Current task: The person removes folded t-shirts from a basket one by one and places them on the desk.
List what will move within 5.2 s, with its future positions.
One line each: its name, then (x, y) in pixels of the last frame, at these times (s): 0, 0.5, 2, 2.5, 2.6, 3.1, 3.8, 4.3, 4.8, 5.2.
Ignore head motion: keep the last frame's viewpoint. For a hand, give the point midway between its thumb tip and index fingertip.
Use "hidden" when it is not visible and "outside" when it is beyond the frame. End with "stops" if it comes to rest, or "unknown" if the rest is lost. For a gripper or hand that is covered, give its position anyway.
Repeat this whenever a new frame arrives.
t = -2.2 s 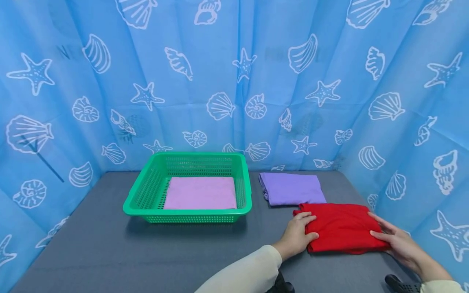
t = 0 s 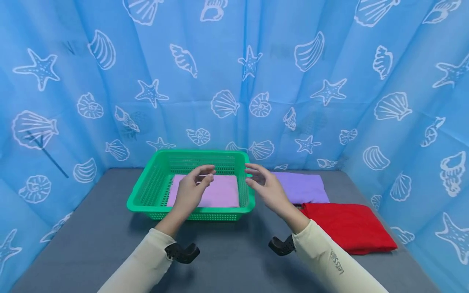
folded pink t-shirt: (205, 191) (205, 191) (200, 191) (198, 192) (198, 192) (197, 191) (197, 191) (197, 189) (196, 185) (196, 180)
left hand: (220, 171) (196, 168) (181, 185) (182, 185) (182, 185) (184, 187) (184, 185) (183, 184) (182, 179) (180, 173)
right hand: (250, 172) (233, 171) (230, 183) (227, 186) (227, 186) (222, 185) (220, 185) (221, 183) (222, 178) (222, 174)

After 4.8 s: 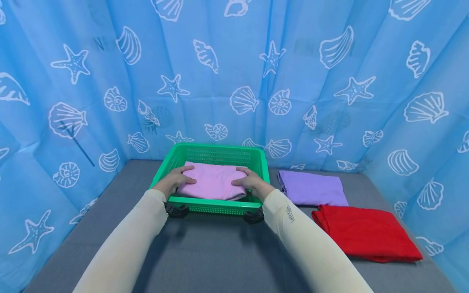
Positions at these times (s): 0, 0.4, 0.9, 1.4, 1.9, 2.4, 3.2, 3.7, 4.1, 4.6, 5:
folded pink t-shirt: (213, 181) (212, 176) (214, 172) (222, 173) (233, 179) (245, 187) (268, 201) (284, 209) (296, 216) (308, 222) (318, 226)
left hand: (199, 174) (197, 167) (196, 165) (202, 166) (211, 170) (222, 178) (243, 189) (256, 196) (265, 203) (277, 210) (287, 215)
right hand: (238, 175) (239, 171) (241, 165) (251, 165) (265, 171) (279, 179) (302, 192) (318, 200) (330, 207) (343, 215) (353, 219)

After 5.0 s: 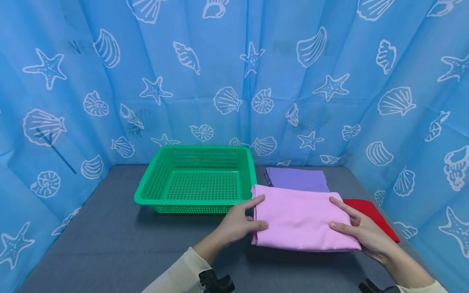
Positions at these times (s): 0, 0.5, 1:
left hand: (272, 210) (277, 219) unknown

